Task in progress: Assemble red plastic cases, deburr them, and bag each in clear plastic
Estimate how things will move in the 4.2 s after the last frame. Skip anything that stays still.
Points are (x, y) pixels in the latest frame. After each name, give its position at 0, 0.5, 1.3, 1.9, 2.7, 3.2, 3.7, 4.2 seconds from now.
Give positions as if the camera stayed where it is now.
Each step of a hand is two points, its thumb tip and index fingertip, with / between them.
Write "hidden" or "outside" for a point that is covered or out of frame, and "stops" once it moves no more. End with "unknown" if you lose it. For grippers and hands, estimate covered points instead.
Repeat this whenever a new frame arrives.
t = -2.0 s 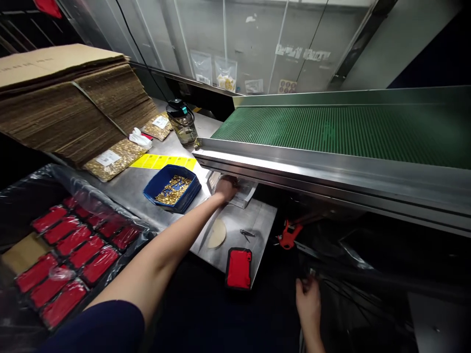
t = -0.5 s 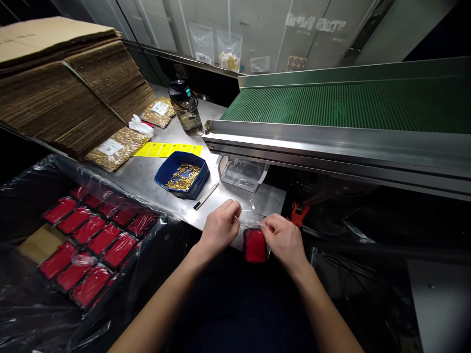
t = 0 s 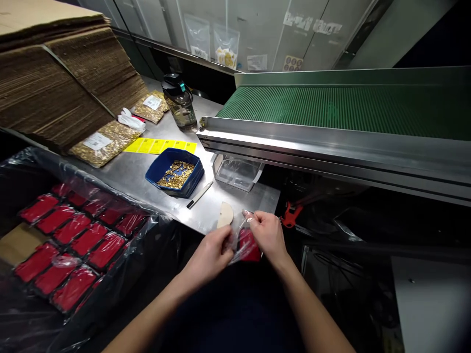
red plastic case with black edges: (249, 246) (249, 246) (260, 273) (268, 273) (263, 255) (255, 237) (251, 232) (251, 239)
clear plastic bag: (243, 240) (223, 265) (255, 246) (256, 255) (262, 255) (254, 241) (252, 237) (252, 243)
left hand: (227, 245)/(226, 245) (211, 251)/(204, 259) (249, 237)/(236, 256) (263, 264)/(260, 266) (272, 290)/(270, 263) (241, 246)/(241, 249) (239, 243)/(239, 247) (245, 241)/(244, 245)
right hand: (246, 217)/(255, 230) (252, 262)/(247, 267) (269, 295)/(266, 287) (264, 277)/(263, 279) (269, 250)/(263, 259) (267, 250)/(274, 250) (263, 217)/(260, 217) (260, 238)/(258, 237)

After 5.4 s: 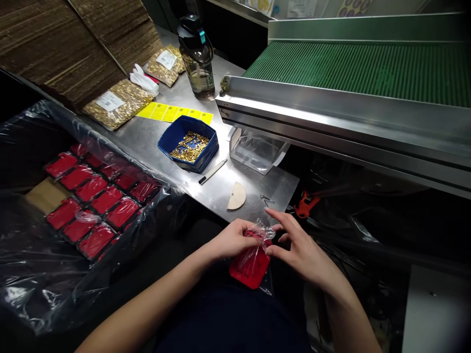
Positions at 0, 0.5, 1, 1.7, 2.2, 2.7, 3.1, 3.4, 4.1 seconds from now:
red plastic case with black edges: (250, 262) (248, 278) (250, 282) (256, 281) (268, 294) (263, 261) (242, 264) (266, 272) (255, 293)
clear plastic bag: (254, 258) (247, 275) (251, 278) (258, 281) (270, 297) (264, 260) (239, 267) (267, 283) (256, 287)
left hand: (263, 245)/(265, 246) (252, 260)/(263, 248) (261, 254)/(261, 251) (258, 327)/(268, 240) (252, 311)/(298, 266) (247, 262)/(255, 230) (229, 226)/(245, 222) (238, 231)/(251, 234) (250, 314)/(267, 293)
right hand: (266, 244)/(264, 213) (258, 245)/(255, 251) (279, 262)/(258, 239) (283, 294)/(279, 301) (296, 328)/(298, 333) (268, 274)/(277, 308) (262, 279)/(272, 296) (268, 249)/(271, 270) (252, 287)/(266, 301)

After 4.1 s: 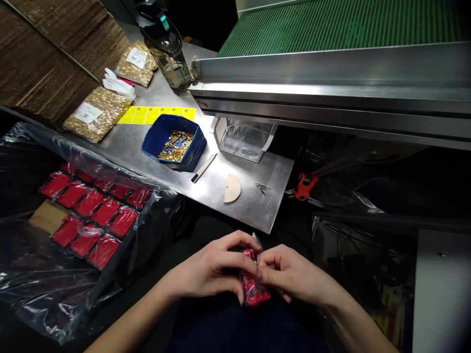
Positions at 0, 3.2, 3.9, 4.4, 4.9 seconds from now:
red plastic case with black edges: (254, 280) hidden hidden (100, 264) (100, 264)
clear plastic bag: (254, 275) hidden hidden (100, 264) (100, 264)
beige half-round disc: (233, 189) (240, 184) (219, 176) hidden hidden
orange air blow gun: (305, 186) (337, 214) (307, 220) (269, 194) (288, 178)
left hand: (249, 302)/(264, 280) (242, 192)/(244, 181) (217, 183)/(222, 170) (200, 181)/(202, 163) (199, 180)/(199, 162)
right hand: (250, 275)/(268, 286) (325, 213)/(324, 197) (322, 226)/(306, 218) (272, 199)/(282, 198) (299, 179)/(304, 180)

